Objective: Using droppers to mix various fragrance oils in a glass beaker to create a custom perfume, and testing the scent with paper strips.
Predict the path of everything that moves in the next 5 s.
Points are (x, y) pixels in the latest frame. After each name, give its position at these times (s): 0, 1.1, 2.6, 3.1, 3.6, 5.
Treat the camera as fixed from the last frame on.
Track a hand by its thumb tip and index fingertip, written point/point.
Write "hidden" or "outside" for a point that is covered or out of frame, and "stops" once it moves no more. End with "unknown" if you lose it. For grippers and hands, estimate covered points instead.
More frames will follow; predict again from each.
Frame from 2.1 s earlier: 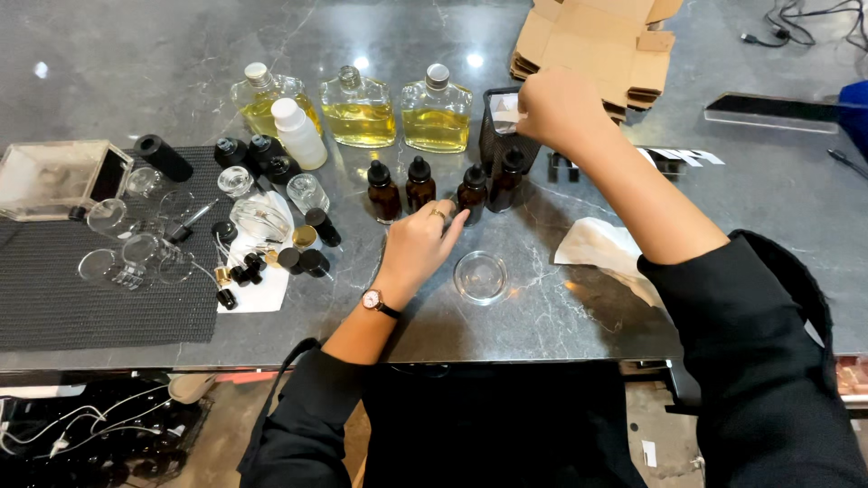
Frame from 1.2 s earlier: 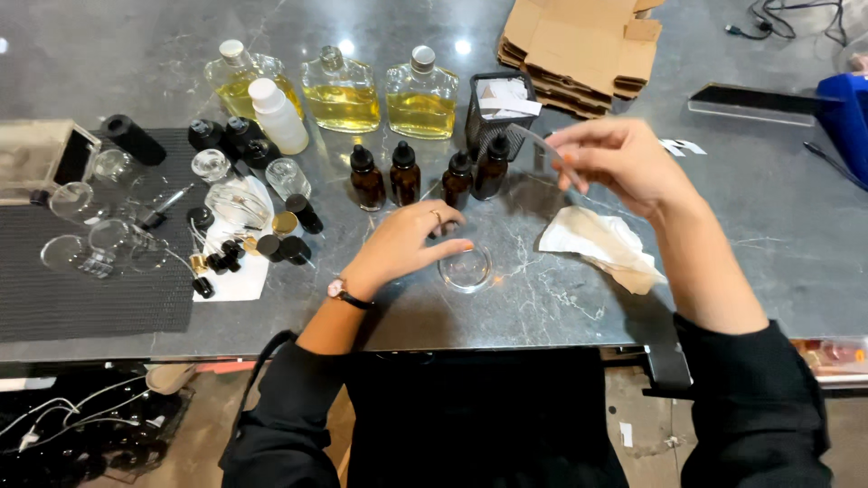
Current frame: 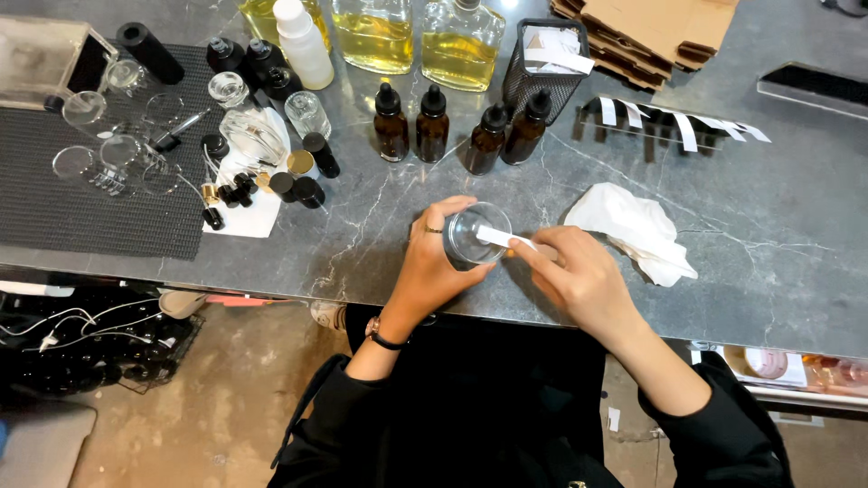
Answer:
white paper scent strip: (507, 240) (513, 225) (491, 235) (487, 248) (488, 251) (494, 228)
right hand: (537, 252)/(517, 242) (538, 248)/(524, 232) (518, 253)/(505, 242) (512, 263)/(498, 253) (511, 268)/(497, 257) (524, 238)/(508, 230)

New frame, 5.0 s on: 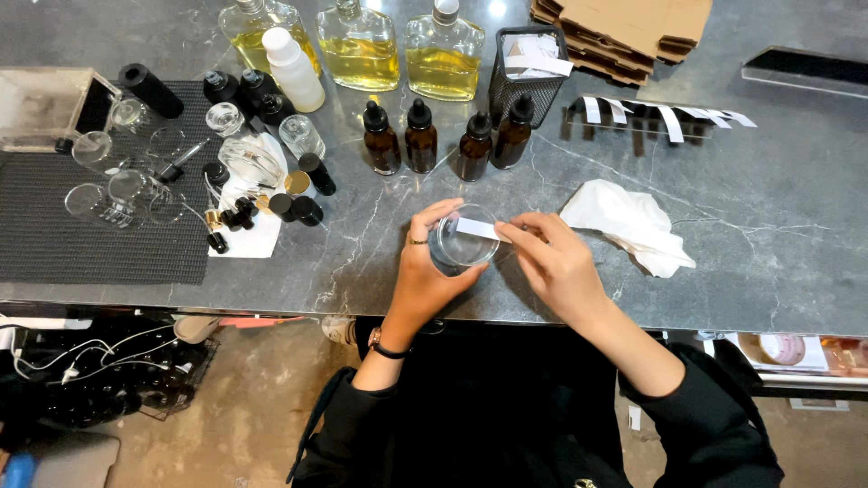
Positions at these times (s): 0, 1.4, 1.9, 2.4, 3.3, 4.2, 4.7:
white paper scent strip: (487, 230) (503, 233) (499, 224) (486, 238) (484, 248) (513, 246) (758, 65)
right hand: (517, 238)/(501, 232) (519, 249)/(507, 240) (516, 241)/(504, 233) (506, 250)/(495, 240) (502, 258)/(489, 249) (522, 249)/(515, 225) (735, 80)/(743, 80)

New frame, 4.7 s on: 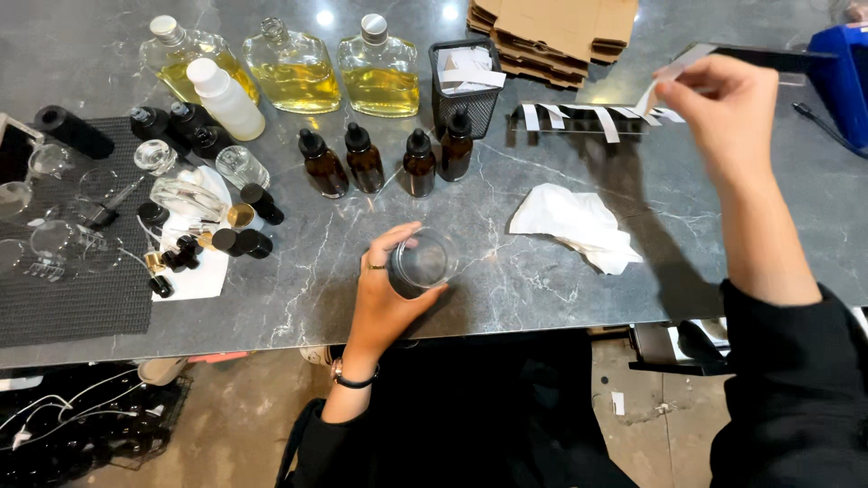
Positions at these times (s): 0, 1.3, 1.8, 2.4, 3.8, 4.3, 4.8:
small glass beaker: (422, 262) (419, 256) (417, 256) (418, 257) (426, 273) (424, 285) (421, 296)
white paper scent strip: (671, 73) (630, 92) (637, 90) (622, 107) (619, 130) stops
crumpled white tissue: (575, 225) (575, 225) (575, 225) (575, 225) (543, 236) (422, 260) (437, 293)
left hand: (447, 288)/(411, 234) (441, 280)/(402, 227) (440, 280)/(400, 229) (442, 282)/(402, 229) (448, 301)/(413, 239) (432, 282)/(436, 250) (421, 280)/(423, 247)
right hand: (655, 86)/(662, 87) (616, 97)/(619, 95) (621, 95)/(621, 92) (610, 111)/(611, 108) (563, 254)/(526, 225) (444, 296)/(418, 249) (461, 327)/(433, 269)

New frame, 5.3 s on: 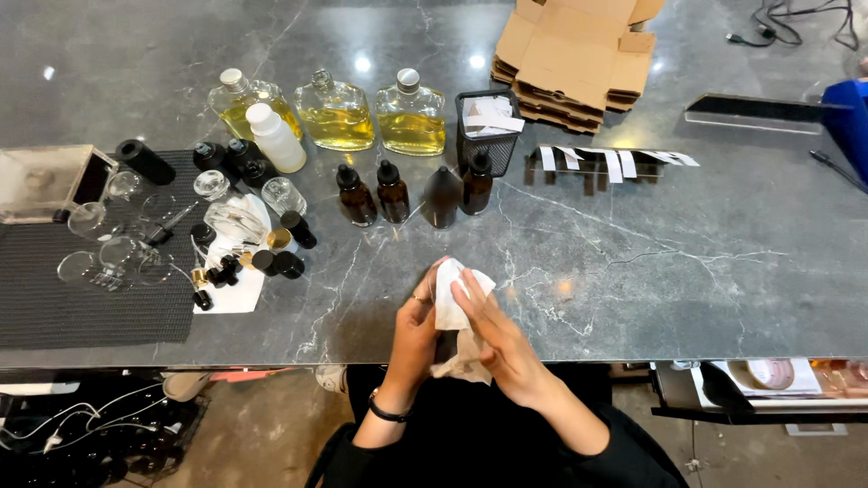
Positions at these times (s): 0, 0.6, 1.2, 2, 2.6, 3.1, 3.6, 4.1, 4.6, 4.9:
small glass beaker: (446, 317) (457, 321) (456, 305) (447, 316) (451, 324) (449, 326) (444, 301) (452, 310) (432, 284) (429, 272)
crumpled white tissue: (460, 306) (467, 293) (466, 270) (461, 303) (459, 286) (447, 285) (462, 287) (466, 274) (590, 251) (616, 234)
left hand: (449, 301)/(445, 266) (471, 330)/(457, 280) (474, 328)/(473, 291) (461, 324)/(453, 277) (475, 346)/(460, 294) (479, 347)/(468, 296) (463, 318)/(441, 263) (473, 337)/(453, 274) (458, 304)/(411, 251) (450, 294)/(405, 238)
right hand: (488, 350)/(455, 282) (496, 360)/(460, 269) (484, 332)/(468, 256) (489, 361)/(458, 280) (490, 368)/(460, 264) (491, 367)/(452, 261) (485, 333)/(458, 278) (483, 295)/(462, 291) (607, 266)/(584, 266) (639, 255)/(616, 233)

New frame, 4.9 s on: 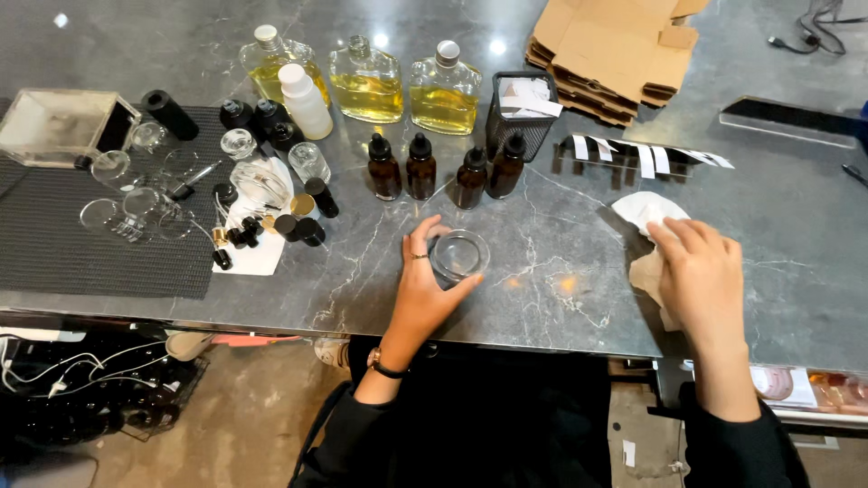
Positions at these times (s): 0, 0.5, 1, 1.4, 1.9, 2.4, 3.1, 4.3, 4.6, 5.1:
crumpled white tissue: (648, 235) (661, 254) stops
amber glass bottle: (420, 175) (420, 175) (418, 182) (422, 228) (470, 251) (461, 256) (435, 253) (419, 250) (421, 251) (422, 208)
black-capped glass dropper: (420, 145) (420, 145) (425, 157) (461, 204) (533, 245) (514, 246) (530, 223) (531, 221) (517, 217) (427, 180)
left hand: (477, 279)/(437, 219) (477, 278)/(438, 218) (476, 279)/(440, 217) (453, 251)/(395, 203) (473, 258)/(471, 230) (469, 260)/(466, 235) (445, 268)/(428, 237) (436, 264)/(411, 236) (437, 263)/(414, 237) (442, 222)/(417, 185)
right hand: (669, 258)/(647, 234) (463, 156)/(452, 139) (432, 173)/(424, 146) (454, 231)/(452, 205) (546, 247)/(534, 204) (532, 239)/(534, 226) (554, 218)/(559, 207) (556, 215)/(562, 206) (543, 209)/(548, 198) (482, 167)/(477, 128)

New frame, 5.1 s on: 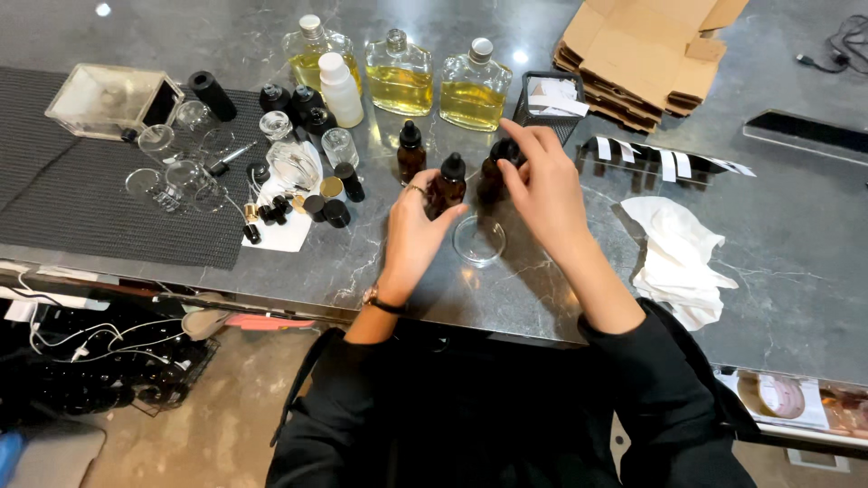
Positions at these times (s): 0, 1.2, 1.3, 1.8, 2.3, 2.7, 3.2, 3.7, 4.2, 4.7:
amber glass bottle: (446, 195) (465, 153) stops
black-capped glass dropper: (453, 168) (467, 132) stops
amber glass bottle: (494, 180) (496, 183) (496, 194) (491, 203) (493, 205) (477, 201) (463, 194) (459, 185) (459, 184) (470, 193)
black-capped glass dropper: (506, 152) (545, 166) (542, 174) (557, 193) (550, 199) (565, 190) (581, 193) (548, 208) (548, 208) (579, 175)
left hand: (464, 210)/(442, 173) (489, 193)/(481, 153) (513, 220)/(493, 163) (488, 206)/(490, 179) (488, 205)/(492, 183) (473, 213)/(481, 177) (460, 213)/(461, 173) (459, 204)/(454, 163) (459, 203)/(454, 164) (469, 209)/(470, 170)
right hand: (507, 157)/(505, 119) (531, 168)/(543, 147) (528, 175)/(541, 155) (572, 186)/(573, 171) (562, 190)/(566, 190) (586, 183)/(590, 174) (607, 187)/(614, 178) (568, 199)/(575, 190) (567, 200)/(574, 190) (606, 167)/(614, 157)

